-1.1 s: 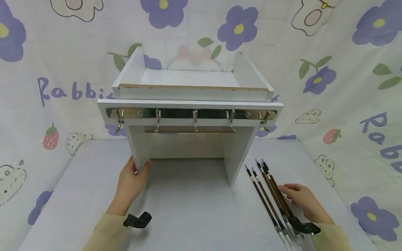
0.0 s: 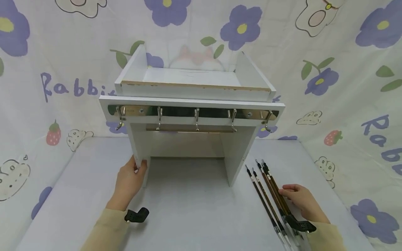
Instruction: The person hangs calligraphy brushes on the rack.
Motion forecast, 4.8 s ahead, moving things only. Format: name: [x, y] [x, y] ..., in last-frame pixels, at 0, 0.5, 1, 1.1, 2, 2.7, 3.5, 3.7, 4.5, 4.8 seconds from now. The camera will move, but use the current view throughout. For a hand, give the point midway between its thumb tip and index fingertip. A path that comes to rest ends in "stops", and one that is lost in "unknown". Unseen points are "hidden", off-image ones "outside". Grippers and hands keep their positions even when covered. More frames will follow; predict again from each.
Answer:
dark brown calligraphy brush: [280, 194] [281, 194] [282, 191] [281, 191] [293, 183] [295, 178] [289, 177] [286, 177] [279, 182] [279, 182]
right hand: [276, 183] [279, 184] [278, 186] [277, 185] [284, 173] [286, 169] [282, 171] [280, 172] [273, 175] [273, 175]

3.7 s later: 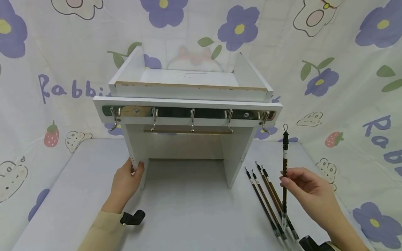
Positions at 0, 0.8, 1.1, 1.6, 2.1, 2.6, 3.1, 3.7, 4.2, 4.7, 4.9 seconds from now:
dark brown calligraphy brush: [285, 179] [278, 184] [277, 184] [277, 184] [276, 182] [275, 184] [263, 182] [255, 176] [249, 166] [248, 163] [247, 163]
right hand: [279, 174] [272, 177] [271, 177] [271, 177] [271, 176] [269, 178] [258, 183] [251, 176] [246, 169] [244, 165] [244, 165]

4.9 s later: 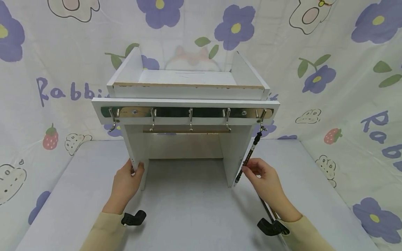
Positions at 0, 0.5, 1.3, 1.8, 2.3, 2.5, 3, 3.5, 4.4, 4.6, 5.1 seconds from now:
golden brown calligraphy brush: [274, 192] [274, 192] [274, 192] [274, 192] [274, 192] [274, 192] [282, 195] [282, 196] [286, 195] [294, 191] [308, 183]
right hand: [243, 163] [244, 163] [260, 167] [272, 176] [277, 183] [276, 185] [275, 189] [274, 190] [278, 187] [282, 182] [286, 167]

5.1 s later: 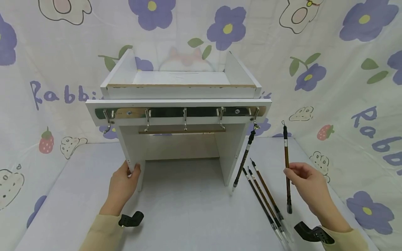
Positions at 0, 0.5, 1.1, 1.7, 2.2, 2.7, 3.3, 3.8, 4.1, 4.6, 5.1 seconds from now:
golden brown calligraphy brush: [288, 172] [283, 170] [278, 171] [265, 175] [253, 177] [248, 174] [247, 172] [247, 172] [248, 174] [238, 175] [229, 173]
right hand: [281, 164] [277, 162] [274, 165] [261, 169] [250, 171] [245, 169] [243, 168] [244, 168] [244, 169] [239, 174] [229, 174]

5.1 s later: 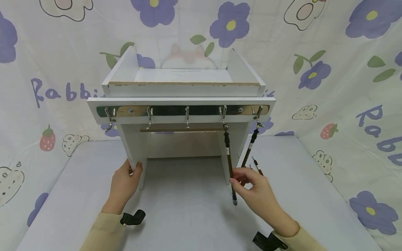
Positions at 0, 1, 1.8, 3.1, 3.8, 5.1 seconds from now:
golden brown calligraphy brush: [231, 172] [220, 164] [216, 162] stops
reddish brown calligraphy brush: [260, 172] [260, 172] [260, 172] [260, 172] [260, 172] [268, 184]
right hand: [231, 173] [220, 166] [220, 166] [254, 176] [266, 176] [265, 181]

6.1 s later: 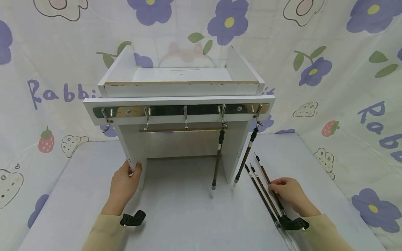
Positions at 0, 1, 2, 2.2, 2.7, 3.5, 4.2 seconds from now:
reddish brown calligraphy brush: [270, 185] [281, 175] [292, 169] [289, 171] hidden [245, 182] [231, 179]
right hand: [267, 181] [271, 168] [274, 160] [271, 162] [261, 166] [242, 172] [232, 174]

